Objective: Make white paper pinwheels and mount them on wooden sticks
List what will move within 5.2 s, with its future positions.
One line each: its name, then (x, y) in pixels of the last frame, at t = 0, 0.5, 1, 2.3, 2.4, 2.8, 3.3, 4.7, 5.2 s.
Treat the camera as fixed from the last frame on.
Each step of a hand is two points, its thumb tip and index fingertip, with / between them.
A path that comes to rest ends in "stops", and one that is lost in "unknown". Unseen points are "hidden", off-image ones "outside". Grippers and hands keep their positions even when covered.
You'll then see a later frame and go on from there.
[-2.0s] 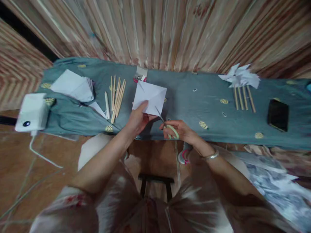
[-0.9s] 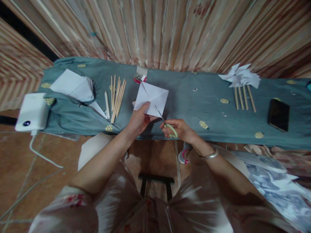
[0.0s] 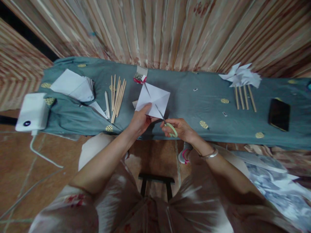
white paper square: (153, 101) (153, 101) (152, 100) (164, 109) (163, 105) (155, 105) (155, 101) stops
green-handled scissors: (166, 122) (166, 122) (166, 123) (184, 107) (182, 107) (174, 108) (177, 110) (168, 124) (168, 123)
left hand: (152, 104)/(152, 102) (152, 103)/(152, 102) (151, 103)/(151, 101) (155, 102)/(164, 106) (156, 104)/(164, 105) (164, 111)/(160, 105) (159, 107)/(154, 105) (157, 104)/(154, 103) (156, 104)/(154, 103)
right hand: (160, 130)/(162, 130) (160, 130)/(162, 130) (161, 131)/(162, 131) (173, 114)/(177, 109) (173, 112)/(176, 108) (166, 114)/(168, 110) (165, 114)/(168, 112) (164, 128)/(166, 133) (163, 130)/(164, 132)

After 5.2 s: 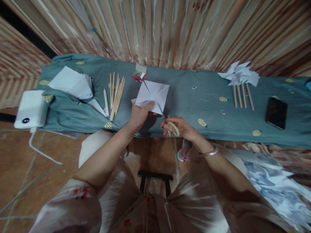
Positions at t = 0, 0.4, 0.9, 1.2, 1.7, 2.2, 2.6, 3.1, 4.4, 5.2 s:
white paper square: (153, 97) (152, 98) (153, 98) (153, 99) (154, 100) (155, 100) (154, 100) (153, 98) (171, 108) (171, 108)
green-handled scissors: (166, 121) (166, 121) (167, 120) (166, 120) (167, 120) (166, 120) (167, 120) (174, 121) (190, 104) (192, 97)
green and white glue stick: hidden hidden hidden hidden hidden hidden hidden hidden (150, 97) (157, 94)
white glue stick cap: (133, 102) (133, 102) (133, 102) (133, 102) (133, 102) (133, 102) (133, 102) (133, 102) hidden (146, 105)
right hand: (161, 127)/(162, 130) (161, 129)/(163, 129) (161, 129)/(163, 129) (161, 129)/(163, 128) (161, 128)/(163, 128) (161, 128)/(163, 128) (160, 128)/(164, 127) (169, 131)/(173, 126) (191, 108)/(193, 108) (180, 107)/(179, 107)

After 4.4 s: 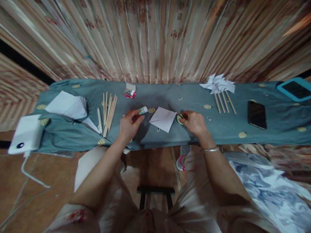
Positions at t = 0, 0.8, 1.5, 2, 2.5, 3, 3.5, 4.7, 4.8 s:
green and white glue stick: (139, 113) (145, 111) (173, 118) (179, 110) (181, 105) (173, 109) (172, 109) (170, 109) (168, 110)
white glue stick cap: hidden (136, 121) (152, 129) (139, 121) stops
left hand: (144, 116)/(142, 113) (143, 117)/(143, 114) (160, 129)/(162, 129) (142, 122)/(142, 116) (161, 140)/(165, 127) (164, 140)/(166, 127) (166, 137)/(166, 125) stops
right hand: (180, 118)/(182, 117) (167, 119)/(167, 119) (169, 116)/(166, 120) (176, 110)/(175, 113) (172, 108)/(175, 113) (164, 114)/(169, 116) (163, 114)/(169, 116) (162, 115)/(167, 114) (161, 115)/(166, 115)

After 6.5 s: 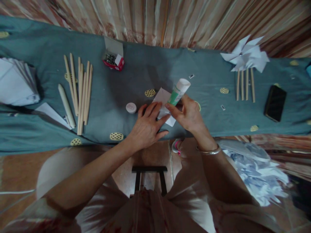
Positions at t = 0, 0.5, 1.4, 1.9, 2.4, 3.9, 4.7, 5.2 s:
white paper square: (164, 106) (168, 109) (168, 109) (168, 109) (168, 109) (175, 109) (171, 112) (171, 111)
green and white glue stick: (177, 93) (208, 88) (176, 95) (172, 97) (162, 102) (128, 94) stops
white glue stick cap: (131, 107) (136, 107) (146, 105) (147, 105) (141, 109) (111, 103) stops
left hand: (168, 132)/(168, 116) (148, 116)/(149, 100) (152, 111)/(149, 102) (153, 110)/(150, 101) (154, 113)/(149, 103) (166, 122)/(165, 122) (165, 127)/(168, 125) (163, 126)/(167, 124)
right hand: (165, 105)/(171, 104) (198, 86)/(189, 94) (170, 98)/(170, 98) (165, 99)/(165, 102) (151, 106)/(154, 105) (176, 124)/(171, 115) (168, 118)/(167, 120) (169, 123)/(170, 121)

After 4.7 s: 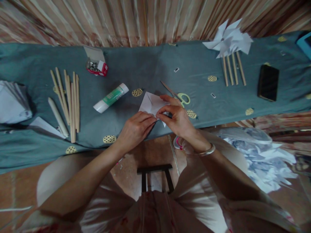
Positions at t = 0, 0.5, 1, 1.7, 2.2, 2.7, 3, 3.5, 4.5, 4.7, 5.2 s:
left hand: (155, 124)/(158, 121) (153, 123)/(157, 120) (154, 122)/(157, 121) (153, 120)/(157, 118) (152, 120)/(156, 119) (153, 121)/(155, 120) (153, 121)/(155, 120) (143, 112)/(146, 112) (147, 113)/(148, 115) (148, 114)/(149, 115) (147, 114)/(148, 113)
right hand: (157, 115)/(157, 117) (159, 119)/(160, 117) (159, 119)/(156, 116) (159, 118)/(155, 115) (158, 117)/(153, 114) (159, 119)/(152, 114) (161, 117)/(153, 109) (167, 111)/(160, 107) (160, 115)/(155, 116) (158, 117)/(155, 118) (159, 116)/(154, 114)

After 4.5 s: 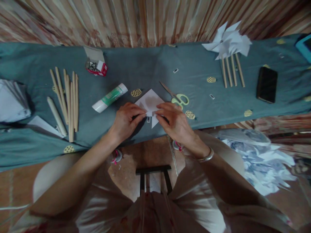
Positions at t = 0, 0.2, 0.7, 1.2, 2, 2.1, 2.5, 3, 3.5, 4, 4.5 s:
left hand: (146, 114)/(147, 116) (146, 114)/(148, 115) (146, 115)/(147, 113) (146, 114)/(147, 112) (146, 114)/(150, 114) (146, 114)/(150, 114) (146, 115)/(149, 115) (147, 113)/(149, 112) (158, 130)/(158, 121) (142, 121)/(144, 122) (151, 123)/(149, 122)
right hand: (158, 115)/(153, 116) (156, 117)/(154, 119) (158, 117)/(153, 114) (158, 119)/(149, 114) (157, 117)/(149, 112) (157, 117)/(150, 111) (155, 117)/(146, 114) (157, 116)/(148, 112) (165, 108)/(158, 98) (166, 115)/(158, 108) (166, 115)/(158, 111)

